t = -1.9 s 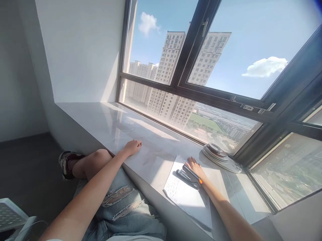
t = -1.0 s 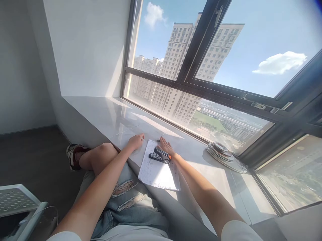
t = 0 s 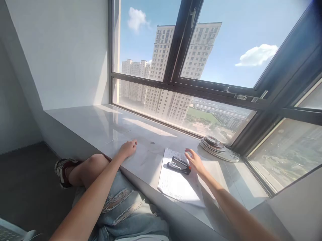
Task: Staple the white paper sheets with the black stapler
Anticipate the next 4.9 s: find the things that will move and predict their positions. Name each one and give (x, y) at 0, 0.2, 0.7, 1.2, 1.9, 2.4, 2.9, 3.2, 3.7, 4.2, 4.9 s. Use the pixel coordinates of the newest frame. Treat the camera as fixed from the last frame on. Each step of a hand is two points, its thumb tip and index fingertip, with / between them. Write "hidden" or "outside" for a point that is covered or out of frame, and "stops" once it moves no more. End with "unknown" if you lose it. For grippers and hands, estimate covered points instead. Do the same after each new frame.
black stapler: (179, 165) (177, 165) (178, 164) (176, 164) (176, 164) (177, 165) (194, 161) (203, 162) (202, 164) (200, 166) (197, 168)
white paper sheets: (180, 180) (180, 180) (180, 180) (180, 180) (180, 180) (180, 180) (180, 180) (180, 180) (176, 178) (175, 175) (172, 172)
left hand: (134, 146)/(136, 145) (138, 143)/(141, 142) (165, 167)/(171, 160) (165, 169)/(170, 164) (164, 167)/(169, 163) (164, 168)/(168, 164) (164, 167)/(163, 166) (162, 165)/(164, 160) (161, 164)/(166, 162) (165, 169)/(169, 164) (164, 167)/(167, 163)
right hand: (185, 153)/(183, 152) (184, 160)/(182, 159) (180, 167)/(179, 161) (180, 166)/(178, 160) (181, 169)/(179, 160) (181, 168)/(180, 162) (195, 158)/(198, 160) (205, 158)/(209, 160) (205, 156)/(204, 158) (200, 155)/(201, 160) (195, 163)/(193, 161)

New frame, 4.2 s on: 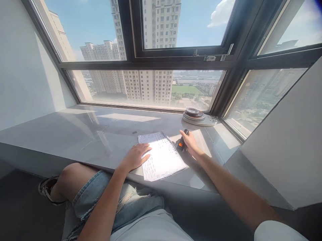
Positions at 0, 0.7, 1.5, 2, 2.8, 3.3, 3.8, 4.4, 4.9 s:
black stapler: (183, 140) (180, 143) (177, 144) (175, 142) stops
right hand: (180, 131)/(183, 134) (176, 139)/(175, 138) (173, 149)/(169, 143) (174, 147)/(169, 144) (176, 147)/(168, 139) (172, 137)/(177, 143) (171, 138)/(175, 145) stops

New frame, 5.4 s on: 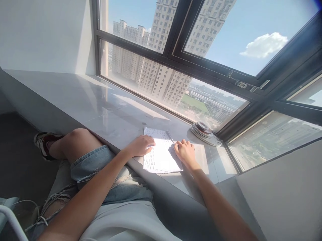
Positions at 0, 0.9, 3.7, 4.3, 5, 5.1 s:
black stapler: (182, 148) (187, 147) (171, 149) stops
right hand: (177, 145)/(177, 147) (182, 148)/(181, 144) (122, 153)/(119, 150) (173, 142)/(169, 140) (172, 158)/(167, 147) (169, 159)/(165, 149)

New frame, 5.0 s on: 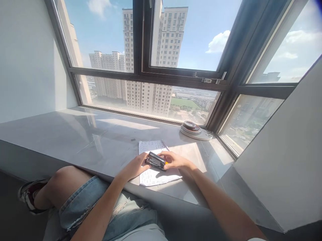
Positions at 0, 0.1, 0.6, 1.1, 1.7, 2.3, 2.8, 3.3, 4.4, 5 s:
black stapler: (156, 162) (156, 161) (156, 160) (156, 162) (155, 161) (155, 162) (154, 161) (155, 157) (150, 156) (152, 153)
left hand: (151, 166)/(150, 161) (150, 166)/(150, 161) (150, 166)/(150, 163) (151, 169)/(151, 158) (151, 169)/(148, 154) (143, 154)/(147, 153) (144, 154)/(148, 154) (146, 158)/(147, 154) (144, 153)/(144, 156) (145, 154)/(145, 155)
right hand: (163, 168)/(158, 159) (162, 171)/(156, 161) (162, 163)/(159, 161) (167, 158)/(161, 157) (165, 158)/(160, 159) (165, 159)/(162, 161) (161, 166)/(159, 160) (160, 159)/(161, 159) (160, 159)/(151, 156) (163, 157)/(155, 152)

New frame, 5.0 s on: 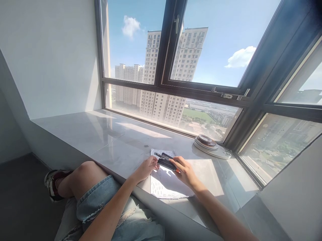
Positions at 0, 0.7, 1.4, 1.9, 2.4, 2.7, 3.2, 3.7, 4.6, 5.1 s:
left hand: (158, 162)/(158, 163) (150, 165)/(152, 165) (150, 166)/(152, 167) (152, 164)/(152, 166) (152, 164)/(151, 165) (152, 166)/(150, 168) (147, 173)/(147, 174) (164, 165)/(158, 171) (147, 142)/(146, 147) (145, 151)/(146, 149)
right hand: (175, 168)/(169, 161) (171, 166)/(173, 167) (171, 165)/(173, 167) (170, 169)/(173, 169) unknown

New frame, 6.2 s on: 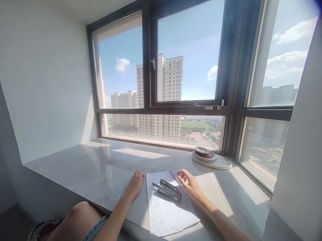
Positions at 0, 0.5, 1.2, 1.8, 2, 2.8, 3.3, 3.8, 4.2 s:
left hand: (142, 178)/(144, 178) (152, 176)/(156, 174) (156, 183)/(161, 179) (156, 186)/(158, 184) (156, 185)/(159, 184) (155, 185)/(157, 185) (152, 177)/(155, 179) (155, 182)/(158, 182) (157, 185)/(159, 186)
right hand: (178, 177)/(177, 176) (171, 198)/(165, 181) stops

